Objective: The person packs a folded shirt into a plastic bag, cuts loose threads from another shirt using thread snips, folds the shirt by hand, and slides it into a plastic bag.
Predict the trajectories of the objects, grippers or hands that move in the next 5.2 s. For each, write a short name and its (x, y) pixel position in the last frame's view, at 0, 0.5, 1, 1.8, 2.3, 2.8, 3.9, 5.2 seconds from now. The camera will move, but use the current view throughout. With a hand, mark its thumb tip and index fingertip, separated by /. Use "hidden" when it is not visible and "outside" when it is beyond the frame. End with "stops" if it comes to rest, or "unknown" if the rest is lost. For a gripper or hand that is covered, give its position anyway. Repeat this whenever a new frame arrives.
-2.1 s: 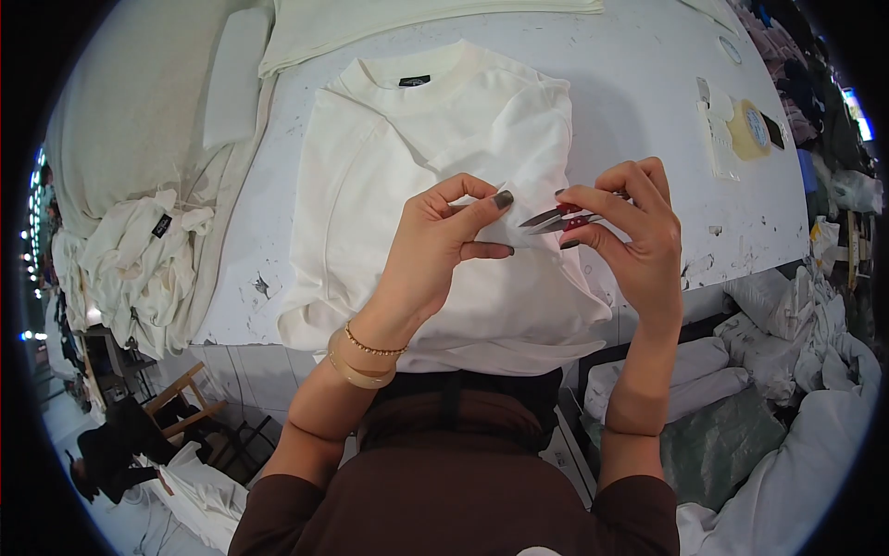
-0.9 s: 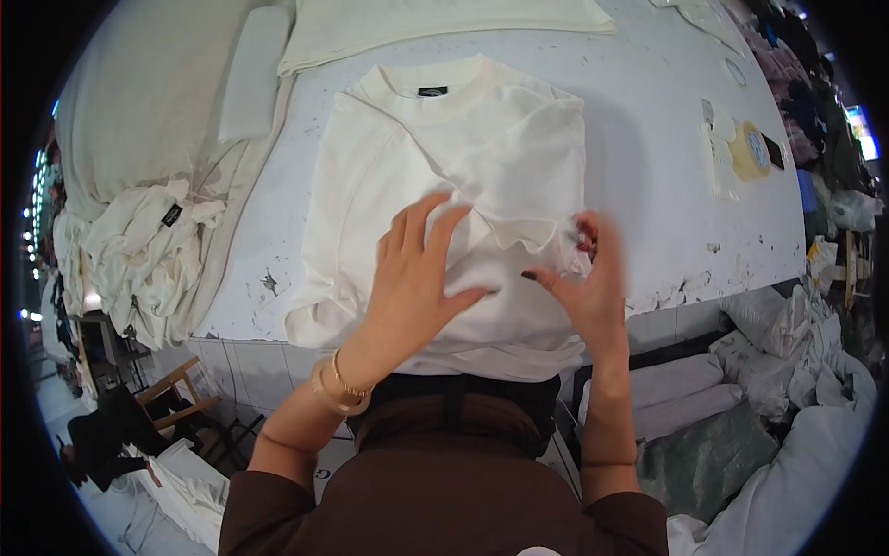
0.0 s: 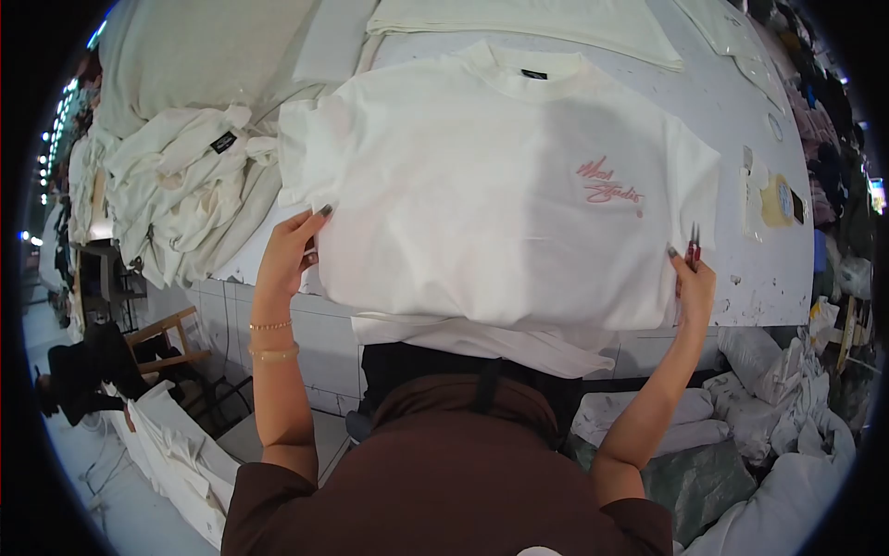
white T-shirt with pink lettering: (493, 215) (498, 158) (500, 155) (502, 161) (503, 130) (537, 139) (511, 121) (495, 289)
red thread snips: (693, 247) (784, 137) (712, 170) (690, 265) (699, 254) (723, 276) (652, 277) (743, 215)
left hand: (320, 214)/(325, 220) (242, 49)/(252, 45) (313, 126)/(322, 116) (297, 218)/(306, 210) (307, 202)/(312, 197) (368, 187)/(366, 173) (560, 256)/(573, 251) (309, 209)/(300, 192)
right hand: (676, 252)/(675, 265) (759, 120)/(757, 125) (696, 178)/(685, 167) (682, 272)/(677, 266) (682, 247)/(684, 250) (684, 252)/(693, 239) (632, 254)/(637, 234) (683, 222)/(692, 208)

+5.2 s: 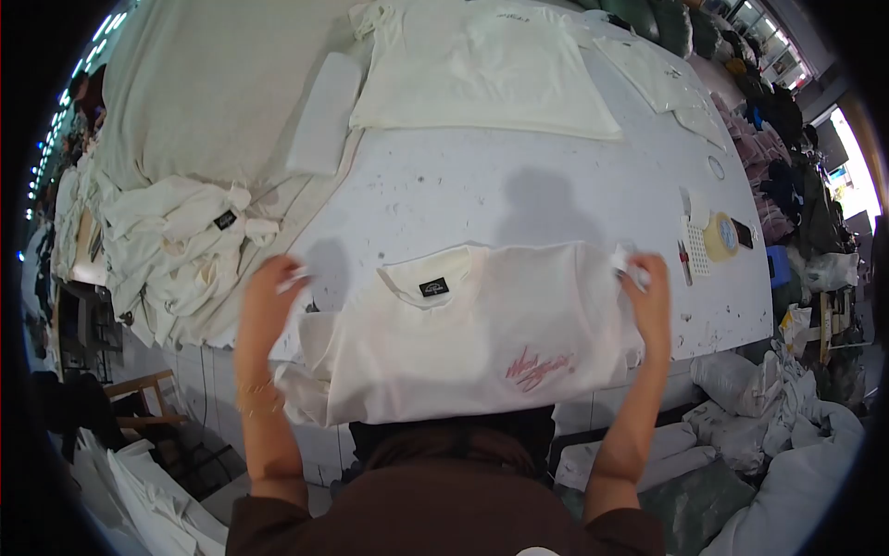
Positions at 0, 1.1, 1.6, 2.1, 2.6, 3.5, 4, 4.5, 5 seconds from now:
white T-shirt with pink lettering: (465, 354) (567, 104) (544, 154) (522, 199) (503, 238) (478, 231) (499, 207) (515, 243) (495, 234)

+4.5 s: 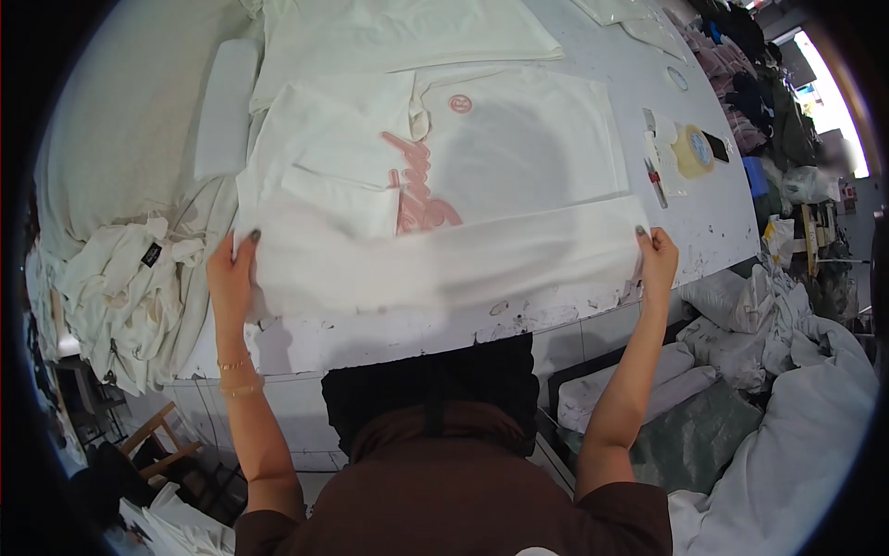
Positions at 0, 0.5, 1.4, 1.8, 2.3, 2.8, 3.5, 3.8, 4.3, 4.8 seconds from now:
white T-shirt with pink lettering: (444, 195) (422, 189) (383, 204) (417, 203) (413, 200) (432, 201) (402, 208) (396, 216) (405, 208) (420, 189)
left hand: (260, 239)/(261, 235) (274, 211)/(269, 218) (257, 306)/(251, 313) (258, 320)/(253, 328) (258, 319)/(251, 329) (254, 320)/(249, 331) (276, 273)/(304, 258) (247, 257)/(296, 256) (268, 257)/(257, 250) (289, 189)/(287, 160)
right hand: (634, 231)/(635, 241) (352, 329)/(316, 267) (343, 355)/(296, 303) (398, 259)/(388, 228) (364, 159)/(365, 149) (509, 242)/(526, 195) (343, 202)/(346, 181) (361, 291)/(325, 290) (390, 310)/(359, 276) (492, 136)/(481, 108)

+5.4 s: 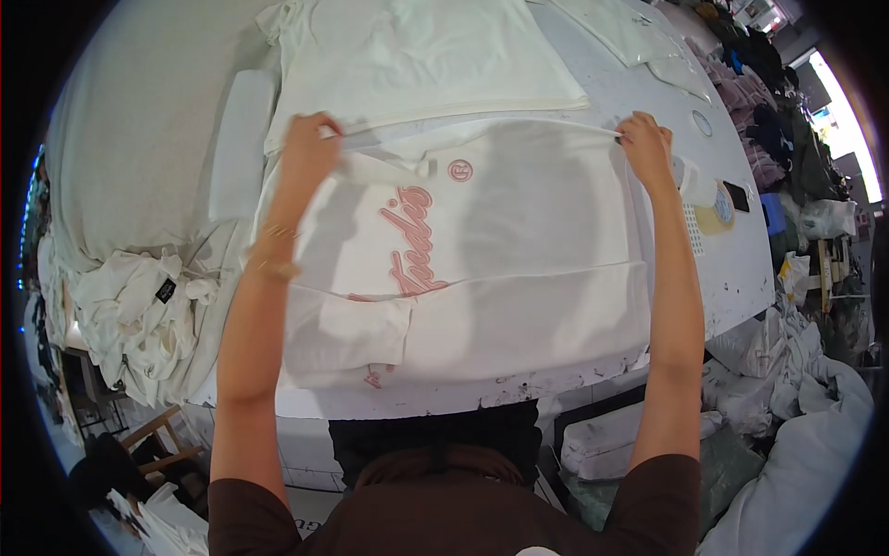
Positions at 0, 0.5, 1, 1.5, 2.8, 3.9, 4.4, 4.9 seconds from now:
white T-shirt with pink lettering: (458, 253) (459, 289) (455, 280) (463, 276) (449, 292) (410, 297) (423, 292) (424, 293)
left hand: (329, 142)/(336, 136) (261, 324)/(265, 305) (407, 302)/(430, 277) (435, 287)/(455, 272) (268, 260)/(273, 232) (267, 294)/(280, 276) (285, 308)/(290, 291) (290, 290)/(286, 293)
right hand: (624, 144)/(619, 140) (649, 269)/(644, 256) (645, 259)/(642, 242) (640, 261)/(651, 255) (584, 238)/(594, 204) (394, 314)/(356, 313) (406, 220)/(410, 218) (406, 216)/(418, 222)

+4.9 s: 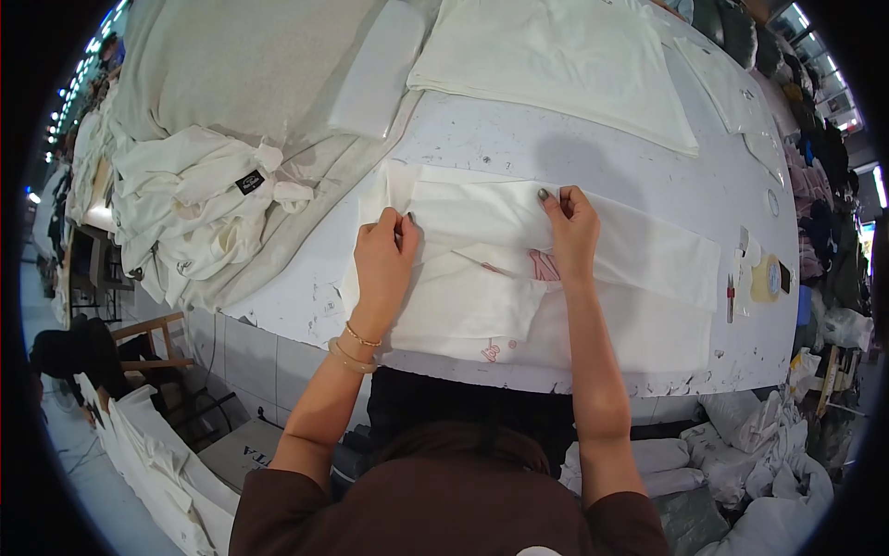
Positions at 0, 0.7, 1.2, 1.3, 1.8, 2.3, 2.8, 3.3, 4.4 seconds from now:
white T-shirt with pink lettering: (535, 271) (539, 272) (552, 279) (552, 279) (552, 279) (552, 279) (552, 279) (577, 277) (597, 261)
left hand: (409, 225)/(404, 227) (421, 228)/(432, 196) (507, 246)/(499, 130) (569, 370)/(597, 95) unknown
right hand: (549, 196)/(556, 205) (546, 210)/(559, 198) (728, 222)/(739, 180) (800, 302)/(819, 255) (725, 422)/(734, 384) (734, 424)/(743, 390) (809, 400)/(805, 377) (715, 299)/(723, 300) (716, 227)/(723, 193)

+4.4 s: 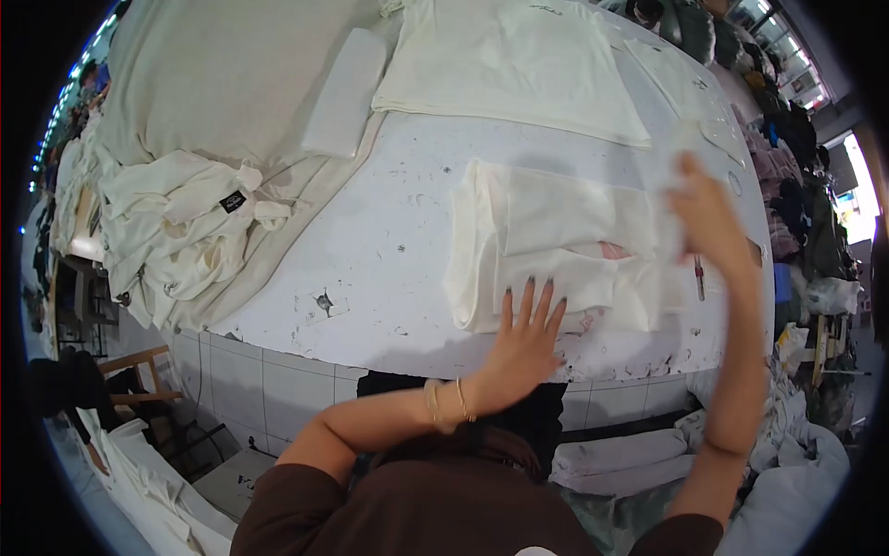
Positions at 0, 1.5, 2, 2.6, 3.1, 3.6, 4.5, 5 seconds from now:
white T-shirt with pink lettering: (556, 250) (529, 261) stops
left hand: (560, 357)/(561, 299) (483, 241)/(484, 229) (475, 149)/(467, 142) (480, 149)/(477, 142) (508, 147)/(512, 126) (553, 233)/(556, 187) (528, 232)/(526, 188) (527, 334)/(534, 282)
right hand: (662, 200)/(667, 170) (529, 278)/(536, 235) (463, 331)/(468, 290) (462, 329)/(461, 297) (447, 338)/(445, 302) (620, 201)/(621, 192) (556, 238)/(582, 205) (544, 292)/(555, 254)

